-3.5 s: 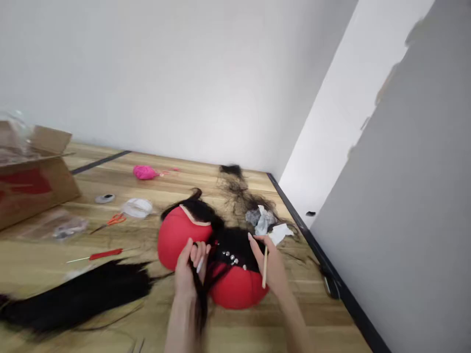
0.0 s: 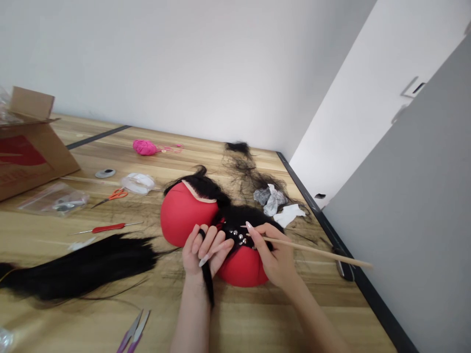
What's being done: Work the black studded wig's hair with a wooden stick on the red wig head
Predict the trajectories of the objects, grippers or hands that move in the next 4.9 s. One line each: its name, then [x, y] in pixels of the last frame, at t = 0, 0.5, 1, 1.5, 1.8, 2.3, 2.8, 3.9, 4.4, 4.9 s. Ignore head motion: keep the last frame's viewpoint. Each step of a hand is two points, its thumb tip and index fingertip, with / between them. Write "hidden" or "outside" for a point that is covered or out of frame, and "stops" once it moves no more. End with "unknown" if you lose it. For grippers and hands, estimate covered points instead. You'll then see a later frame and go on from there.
long wooden stick tool: [311, 250] [312, 253] [309, 243] [308, 240] [308, 241] [303, 229] [280, 248] [298, 342] outside outside
red wig head with black studded wig: [243, 249] [243, 249] [244, 249] [244, 249] [244, 249] [246, 256] [253, 316] outside outside outside
thin lock of black hair: [208, 277] [207, 278] [208, 277] [207, 277] [208, 277] [199, 277] [198, 279] hidden hidden hidden
left hand: [202, 226]/[198, 252] [203, 226]/[198, 254] [203, 227]/[198, 254] [203, 226]/[198, 254] [203, 226]/[198, 253] [190, 227]/[184, 252] [193, 225]/[187, 251] unknown
right hand: [253, 232]/[248, 241] [254, 234]/[249, 243] [251, 231]/[249, 240] [250, 231]/[245, 237] [257, 229]/[248, 240] [266, 227]/[259, 248] [245, 274]/[258, 305] outside outside outside

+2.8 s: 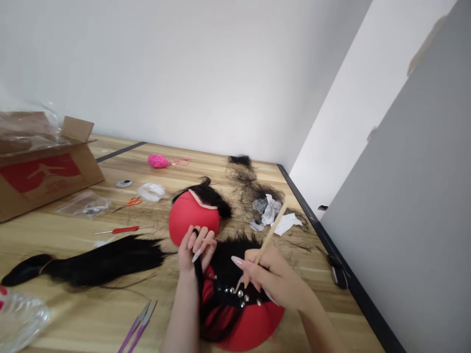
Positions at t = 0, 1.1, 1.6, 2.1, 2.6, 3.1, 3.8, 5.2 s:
long wooden stick tool: [265, 242] [270, 308] [288, 320] [289, 323] [285, 321] [282, 323] [278, 320] [281, 338]
red wig head with black studded wig: [240, 294] outside outside outside outside outside outside outside
thin lock of black hair: [199, 272] outside hidden hidden hidden outside outside outside
left hand: [197, 225]/[190, 248] [204, 259]/[193, 307] outside outside outside outside outside outside
right hand: [235, 261]/[246, 289] outside outside [266, 343]/outside [262, 337]/outside outside [255, 352]/outside outside

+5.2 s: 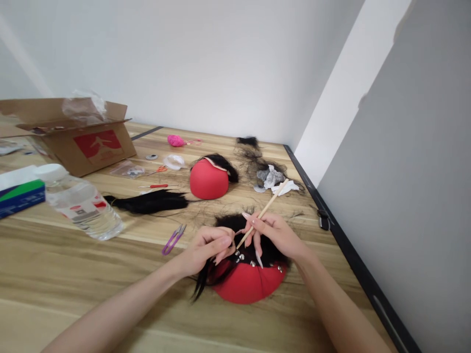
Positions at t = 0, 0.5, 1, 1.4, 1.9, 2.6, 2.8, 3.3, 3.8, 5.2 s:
long wooden stick tool: [262, 213] [264, 214] [262, 212] [266, 213] [268, 211] [266, 208] [270, 205] [269, 206] [273, 204] [304, 227]
thin lock of black hair: [203, 276] [202, 276] [202, 277] [202, 277] [203, 277] [204, 278] [204, 278] [211, 281] [215, 262] hidden
left hand: [232, 241]/[216, 265] [231, 238]/[215, 262] [232, 238]/[215, 264] [233, 240]/[216, 266] [234, 242]/[217, 267] [236, 247]/[220, 272] [237, 248]/[220, 274] [241, 258]/[223, 280] [243, 261]/[225, 283] [222, 232]/[215, 250]
right hand: [250, 218]/[245, 235] [251, 218]/[252, 231] [248, 214]/[254, 228] [249, 215]/[257, 228] [254, 212]/[262, 224] [256, 208]/[256, 219] [261, 205]/[260, 214] [262, 204]/[263, 211] [268, 201]/[272, 205] [274, 214]/[271, 208]

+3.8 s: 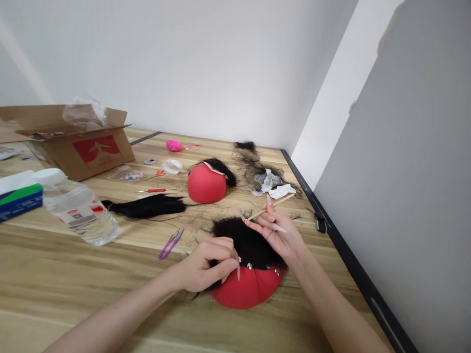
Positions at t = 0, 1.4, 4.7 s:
long wooden stick tool: [269, 207] [299, 228] [271, 261]
left hand: [239, 263]/[221, 286] [218, 234]/[212, 252] [232, 243]/[227, 222]
right hand: [264, 204]/[269, 208] [269, 216]/[267, 211] [250, 224]/[237, 224]

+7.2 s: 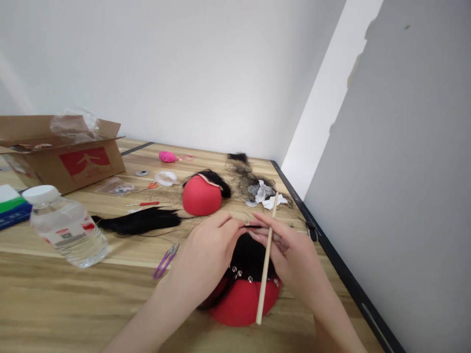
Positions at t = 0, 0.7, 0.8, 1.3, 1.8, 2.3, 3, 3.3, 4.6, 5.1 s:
long wooden stick tool: [267, 257] [261, 264] [262, 262] [273, 269] [278, 259] [262, 249] [245, 250] [245, 242] [253, 235] [234, 297]
red wig head with black studded wig: [243, 279] [243, 279] [243, 279] [244, 282] [243, 282] [244, 279] [235, 292] [236, 291] [239, 284] [238, 284]
thin lock of black hair: [251, 227] [249, 230] [250, 230] [225, 237] [216, 263] [204, 260] [188, 255] [183, 259] [166, 265] [169, 250]
left hand: [237, 228]/[242, 234] [246, 224]/[243, 244] [244, 221]/[241, 241] [238, 202]/[226, 225] [245, 215]/[231, 241] [219, 199]/[210, 218] [208, 192]/[201, 213] [210, 194]/[200, 215] [194, 198]/[187, 220] [189, 192]/[186, 207]
right hand: [263, 236]/[249, 215] [257, 236]/[242, 220] [255, 233]/[242, 223] [232, 257]/[233, 253] [244, 240]/[242, 242] [247, 231]/[241, 233] [223, 240]/[222, 250] [226, 239]/[229, 250] [240, 231]/[241, 220] [217, 296]/[207, 277]

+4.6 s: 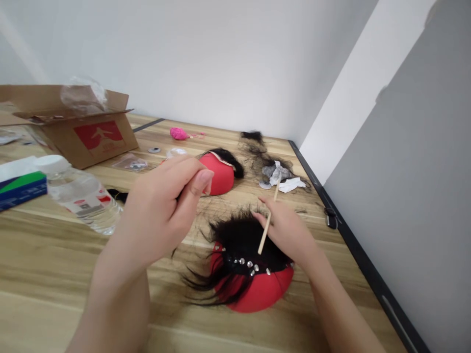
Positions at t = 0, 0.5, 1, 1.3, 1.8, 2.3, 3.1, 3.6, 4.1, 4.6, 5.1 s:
long wooden stick tool: [269, 219] [247, 279] [279, 218] [271, 263] [251, 244] [264, 268] [252, 260] [254, 247] [276, 266] [269, 244] [299, 261]
thin lock of black hair: [175, 249] [179, 230] [178, 232] [182, 232] [179, 232] [175, 233] [182, 236] [185, 231] [180, 231] stops
left hand: [207, 173]/[198, 199] [200, 167]/[197, 184] [200, 167]/[195, 183] [202, 170]/[197, 186] [199, 169]/[194, 186] [198, 168]/[193, 185] [209, 174]/[201, 192] [207, 174]/[197, 192] stops
right hand: [255, 214]/[256, 202] [230, 276]/[219, 256] [267, 217]/[270, 213] [245, 271]/[240, 235] [238, 234]/[234, 237] [237, 262]/[232, 259] [230, 264]/[224, 247] [238, 236]/[239, 231] [250, 292]/[252, 283] [254, 235]/[248, 230] [279, 270]/[264, 232]

